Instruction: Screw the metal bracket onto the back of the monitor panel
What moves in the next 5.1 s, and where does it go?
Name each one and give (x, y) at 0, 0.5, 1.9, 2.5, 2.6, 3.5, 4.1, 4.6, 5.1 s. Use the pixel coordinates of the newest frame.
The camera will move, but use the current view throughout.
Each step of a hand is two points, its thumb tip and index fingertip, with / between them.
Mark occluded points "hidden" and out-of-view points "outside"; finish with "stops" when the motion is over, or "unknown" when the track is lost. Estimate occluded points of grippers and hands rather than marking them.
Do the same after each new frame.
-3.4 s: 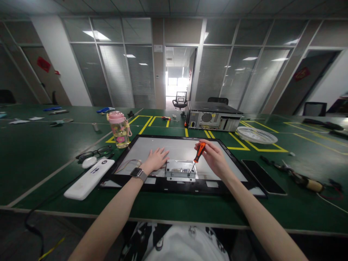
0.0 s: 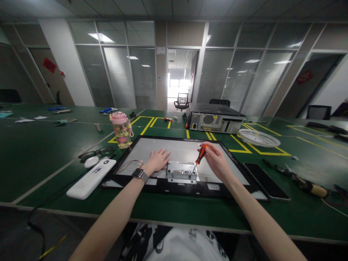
right hand: (206, 148)/(204, 144) (207, 152)/(205, 149) (205, 149)/(200, 145) (207, 148)/(201, 144) (206, 148)/(200, 144) (203, 150)/(202, 146) (207, 150)/(202, 148) (199, 154)/(199, 147) (203, 150)/(200, 144)

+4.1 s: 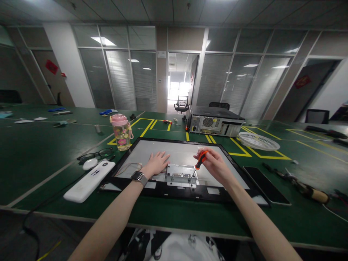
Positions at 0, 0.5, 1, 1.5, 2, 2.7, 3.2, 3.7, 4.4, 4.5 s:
right hand: (207, 153)/(202, 151) (199, 157)/(198, 150) (203, 153)/(200, 147) (201, 155)/(199, 147) (201, 157)/(199, 149) (199, 157)/(198, 149) (202, 156)/(197, 147) (200, 157)/(197, 148) stops

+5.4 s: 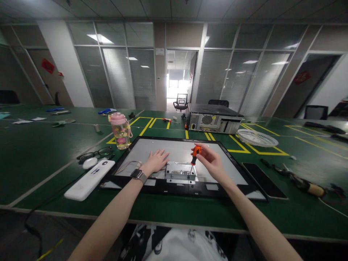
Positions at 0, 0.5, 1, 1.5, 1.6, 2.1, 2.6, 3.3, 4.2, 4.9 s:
right hand: (198, 155)/(195, 145) (197, 155)/(195, 147) (201, 152)/(196, 143) (201, 153)/(196, 148) (203, 153)/(196, 147) (202, 155)/(196, 150) (202, 153)/(196, 147) (203, 154)/(198, 150) (203, 154)/(199, 149) (204, 150)/(196, 146)

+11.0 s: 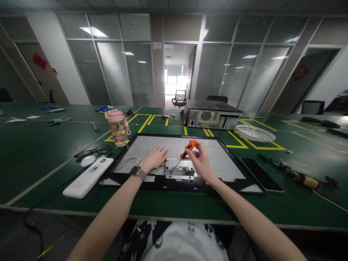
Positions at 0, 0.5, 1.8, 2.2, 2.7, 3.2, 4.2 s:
right hand: (186, 149)/(189, 142) (185, 151)/(188, 143) (183, 150)/(180, 143) (182, 152)/(181, 145) (186, 148)/(181, 144) (185, 149)/(183, 141) (187, 148)/(181, 140)

